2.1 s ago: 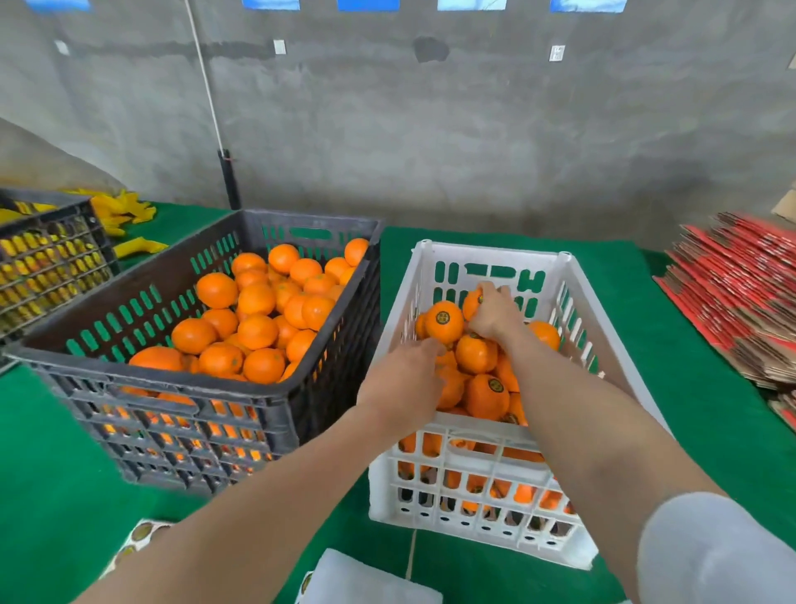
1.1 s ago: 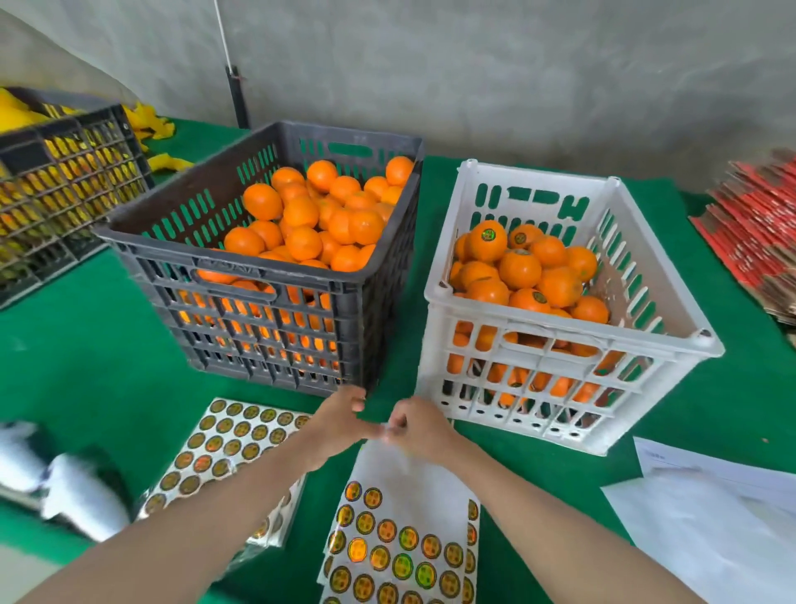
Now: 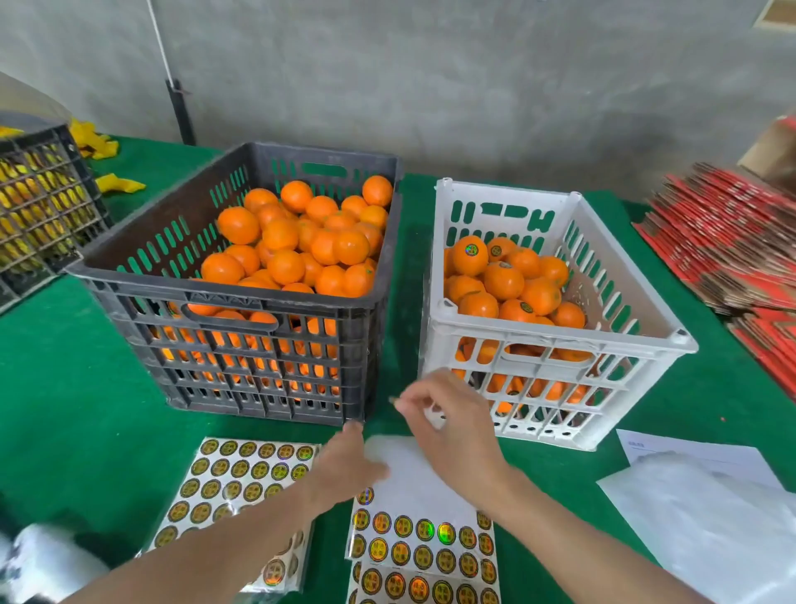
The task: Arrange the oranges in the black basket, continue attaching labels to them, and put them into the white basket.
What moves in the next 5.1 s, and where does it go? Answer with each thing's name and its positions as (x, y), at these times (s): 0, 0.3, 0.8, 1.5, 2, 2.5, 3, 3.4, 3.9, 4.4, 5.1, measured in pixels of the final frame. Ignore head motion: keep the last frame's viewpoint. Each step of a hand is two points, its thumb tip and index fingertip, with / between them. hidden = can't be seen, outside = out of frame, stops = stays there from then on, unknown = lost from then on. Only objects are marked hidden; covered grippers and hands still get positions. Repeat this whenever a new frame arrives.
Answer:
sticker sheet: (423, 511) (406, 498) hidden hidden hidden hidden hidden hidden hidden hidden (408, 482)
orange: hidden hidden hidden (331, 199) (366, 212) (397, 227) (414, 251) (506, 223) (530, 254) stops
round label sticker: (396, 401) (360, 256) (357, 230) (354, 202) (389, 205) (415, 218) (424, 256) (520, 223) (520, 248) hidden hidden
left hand: (382, 466)/(368, 435) (375, 292)/(375, 321) unknown
right hand: (399, 401)/(404, 407) (369, 259)/(369, 256) (365, 234)/(355, 200) (355, 215)/(351, 205) (394, 207)/(392, 212) (416, 211)/(419, 221) (420, 247)/(460, 140) (488, 248)/(496, 196) (521, 263)/(527, 233) (462, 322)/(460, 330) (419, 429)/(404, 420)

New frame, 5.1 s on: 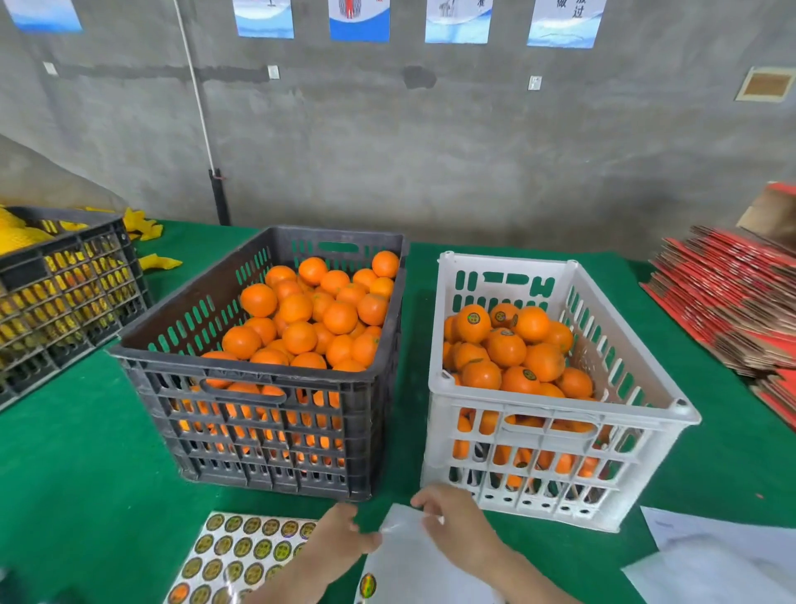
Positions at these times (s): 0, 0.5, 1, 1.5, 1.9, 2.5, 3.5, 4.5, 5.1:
sticker sheet: (417, 567) (422, 553) (428, 588) (442, 576) stops
orange: hidden hidden hidden hidden (282, 299) (314, 289) (424, 331) (557, 343) (562, 382)
round label sticker: (368, 584) (399, 555) (399, 547) (344, 309) hidden hidden (444, 343) (561, 334) (556, 376)
left hand: (380, 542)/(362, 519) (397, 543)/(402, 549) (386, 547)/(388, 555) (324, 328)/(332, 330) (291, 309)/(299, 300) (319, 310)/(327, 277) (422, 309)/(437, 299) (486, 343)/(501, 338) (486, 355)/(493, 341)
right hand: (425, 506)/(409, 495) (394, 534)/(394, 524) (404, 535)/(402, 544) (349, 323)/(347, 309) unknown

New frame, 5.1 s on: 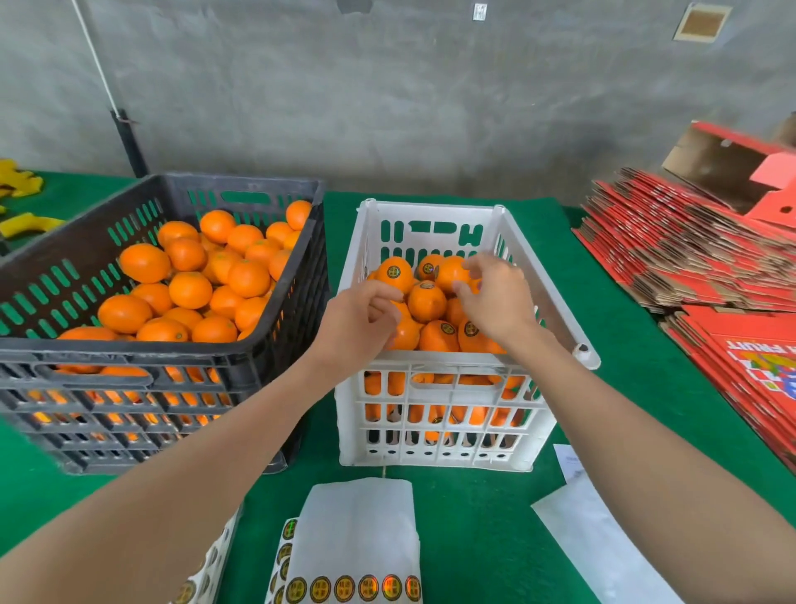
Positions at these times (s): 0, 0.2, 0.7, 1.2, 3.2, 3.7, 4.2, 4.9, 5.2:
sticker sheet: (354, 548) (354, 548) (354, 548) (341, 553) hidden hidden hidden (292, 468) hidden
orange: hidden hidden hidden hidden hidden (208, 234) (224, 245) (276, 284) (366, 235)
round label sticker: hidden hidden hidden hidden hidden (247, 217) (222, 241) (279, 292) (376, 230)
left hand: (389, 311)/(397, 295) (371, 310)/(380, 297) (299, 495)/(300, 467) (301, 521)/(305, 525) unknown
right hand: (456, 278)/(467, 264) (383, 357)/(406, 392) (366, 482)/(354, 464) (284, 537)/(291, 532) (252, 256)/(240, 221) (249, 221)/(247, 216) (223, 236)/(218, 239) (266, 286)/(298, 217) (341, 259)/(352, 202)

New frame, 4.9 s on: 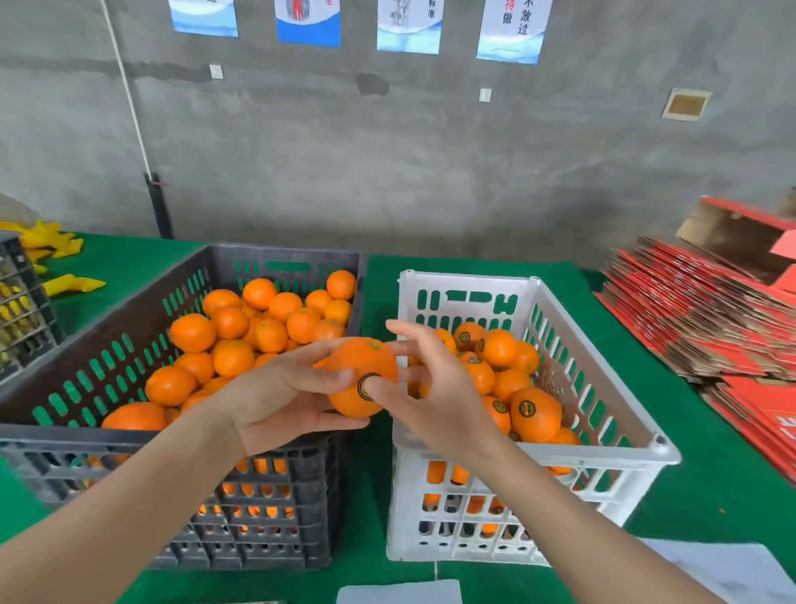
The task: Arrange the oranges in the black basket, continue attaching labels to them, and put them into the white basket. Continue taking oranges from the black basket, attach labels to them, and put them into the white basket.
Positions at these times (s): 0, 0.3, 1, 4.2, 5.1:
orange: (361, 376) (429, 317) (431, 312) hidden hidden
orange: hidden hidden hidden (278, 378) (271, 414)
orange: hidden hidden hidden (223, 343) (189, 404)
round label sticker: (369, 387) (442, 315) hidden hidden hidden
left hand: (359, 390)/(380, 348) (402, 339)/(413, 330) (402, 337)/(414, 335) (229, 337)/(233, 333) (205, 420)/(223, 381)
right hand: (358, 382)/(385, 311) (408, 342)/(420, 287) (432, 289)/(439, 269) (254, 352)/(240, 314) (251, 423)/(256, 387)

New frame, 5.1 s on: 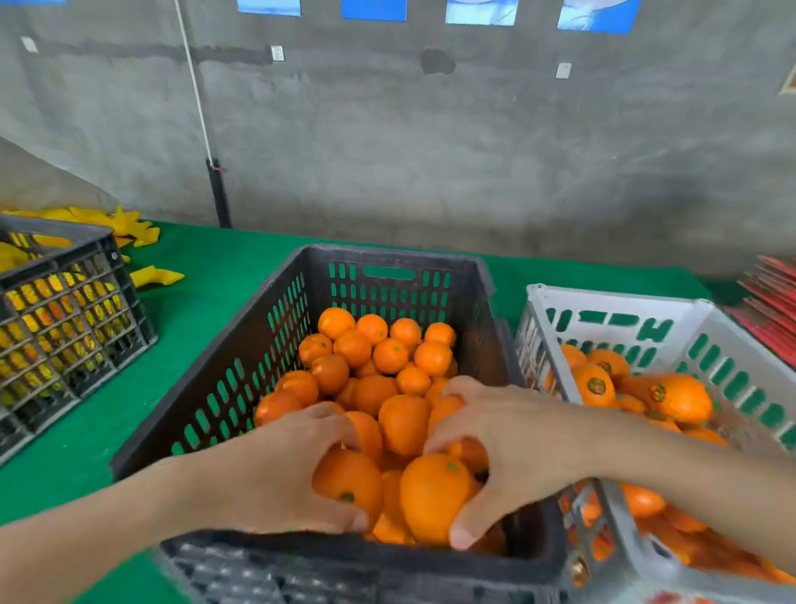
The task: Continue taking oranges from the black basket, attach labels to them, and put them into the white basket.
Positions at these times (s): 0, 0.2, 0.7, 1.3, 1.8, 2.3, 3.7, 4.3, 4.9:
orange: hidden hidden (423, 499) (423, 499) (423, 499) (423, 499) (423, 499) (433, 474) (601, 488)
orange: (438, 497) (410, 491) (475, 468) stops
orange: (347, 487) (340, 509) hidden hidden hidden hidden hidden hidden hidden
round label sticker: hidden hidden hidden outside outside outside hidden (655, 567) hidden
left hand: (381, 523)/(383, 453) (378, 464)/(375, 459) (420, 471)/(412, 456) outside outside outside outside (456, 476)/(433, 441) (590, 482)/(560, 415)
right hand: (440, 531)/(417, 458) (432, 482)/(402, 436) (547, 497)/(522, 473) outside outside outside (633, 538)/(635, 536) (512, 461)/(518, 437) (659, 496)/(672, 523)

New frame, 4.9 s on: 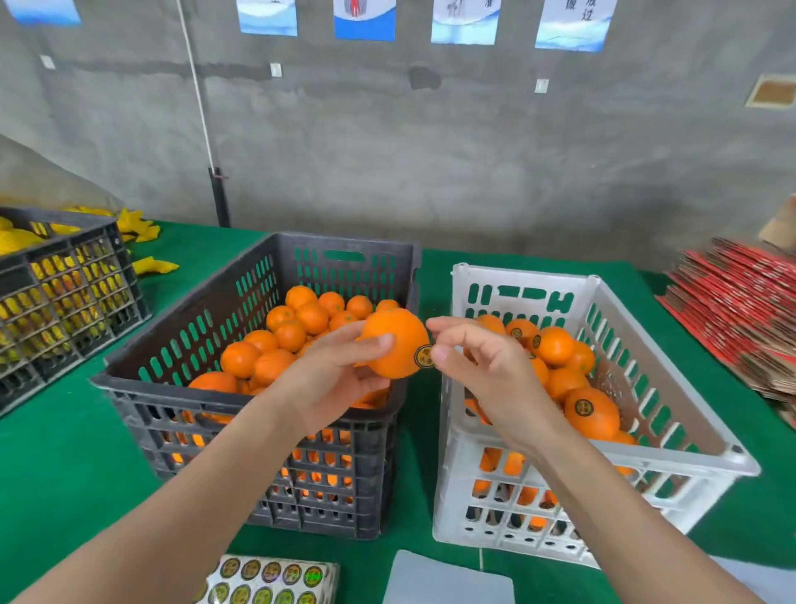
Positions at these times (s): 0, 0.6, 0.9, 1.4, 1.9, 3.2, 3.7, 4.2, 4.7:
sticker sheet: (448, 582) (448, 582) (448, 582) (448, 582) (448, 582) (419, 599) outside outside outside
orange: (394, 342) (440, 366) (465, 376) (596, 353) hidden (594, 377) stops
orange: (368, 376) (368, 376) (368, 376) (368, 376) (368, 376) (368, 376) (368, 376) (368, 376) (366, 342)
round label sticker: (424, 356) (484, 375) (538, 393) hidden hidden hidden hidden hidden hidden
round label sticker: outside outside outside outside outside outside (422, 579) (390, 324) (398, 326)
left hand: (389, 340)/(403, 321) (455, 371)/(450, 347) (477, 381)/(464, 354) (507, 387)/(530, 380) (503, 380)/(520, 367) (415, 595)/(416, 580) outside/(394, 600) (355, 355)/(342, 334) (376, 376)/(380, 317)
right hand: (427, 347)/(424, 355) (446, 356)/(454, 354) (446, 385)/(457, 320) (577, 369)/(591, 331) (577, 338)/(576, 320) outside (430, 566)/(435, 577) (397, 377)/(396, 319) (411, 370)/(402, 330)

